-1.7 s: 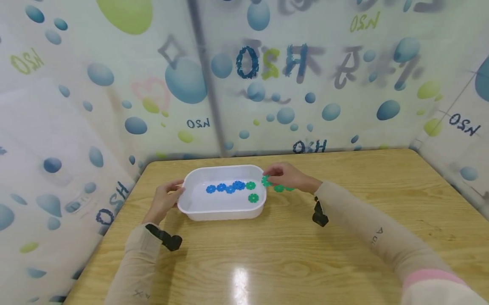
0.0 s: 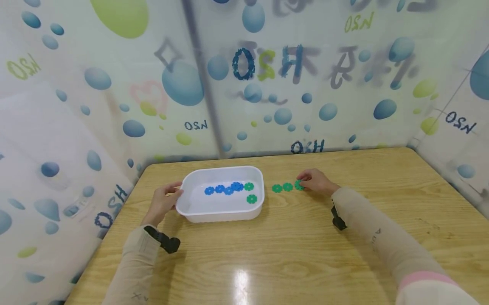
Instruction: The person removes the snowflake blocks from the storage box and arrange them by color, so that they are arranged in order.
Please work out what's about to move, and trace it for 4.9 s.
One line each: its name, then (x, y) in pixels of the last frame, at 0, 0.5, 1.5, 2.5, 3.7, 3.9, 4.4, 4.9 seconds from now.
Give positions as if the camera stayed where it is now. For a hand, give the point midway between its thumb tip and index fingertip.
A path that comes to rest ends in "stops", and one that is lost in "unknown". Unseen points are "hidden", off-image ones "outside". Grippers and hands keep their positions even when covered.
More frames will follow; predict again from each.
right hand: (295, 182) (294, 183) (294, 182) (278, 172) (235, 177) (232, 176) stops

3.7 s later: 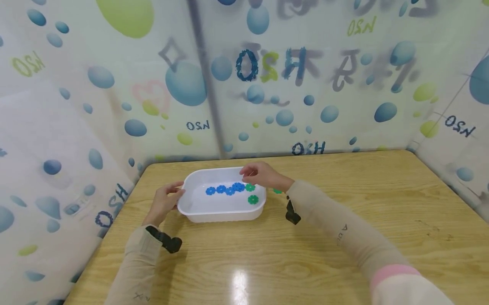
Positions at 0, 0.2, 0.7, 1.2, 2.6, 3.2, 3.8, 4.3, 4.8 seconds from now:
green snowflake block: (250, 187) (250, 187) (250, 187) (250, 187) (244, 197) (239, 200) (235, 203) stops
right hand: (238, 178) (234, 176) (230, 178) (232, 179) (233, 188) (231, 196) (229, 202) stops

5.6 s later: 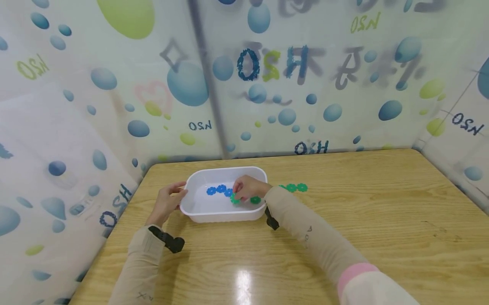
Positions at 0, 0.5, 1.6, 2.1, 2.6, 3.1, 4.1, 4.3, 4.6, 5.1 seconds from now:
green snowflake block: (235, 199) (232, 194) (266, 181) (294, 176) (310, 180) (315, 182) (313, 185) stops
right hand: (231, 197) (229, 191) (262, 177) (290, 173) (306, 177) (311, 180) stops

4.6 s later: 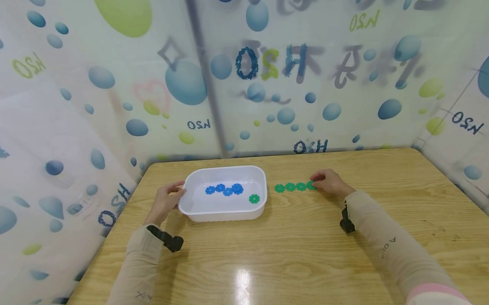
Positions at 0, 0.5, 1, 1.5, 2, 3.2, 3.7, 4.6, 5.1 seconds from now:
right hand: (308, 182) (309, 180) (305, 174) (285, 174) (266, 177) (232, 183) (231, 187) (232, 194) (236, 197)

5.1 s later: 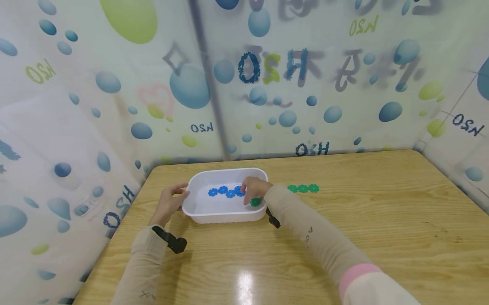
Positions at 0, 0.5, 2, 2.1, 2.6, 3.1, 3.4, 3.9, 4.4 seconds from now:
green snowflake block: (255, 202) (250, 206) (235, 209) (236, 209) (236, 207) (235, 207) (235, 205) (237, 193) (247, 185)
right hand: (238, 199) (238, 203) (231, 210) (230, 210) (232, 209) (231, 209) (229, 205) (232, 193) (241, 182)

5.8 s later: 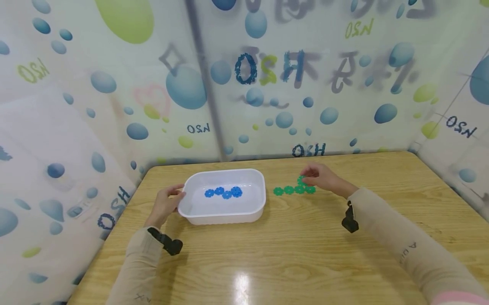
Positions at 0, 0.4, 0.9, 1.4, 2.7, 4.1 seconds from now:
green snowflake block: (303, 181) (312, 184) (320, 186) (323, 188) (321, 187) hidden
right hand: (298, 178) (308, 181) (316, 183) (319, 185) (317, 184) (284, 180)

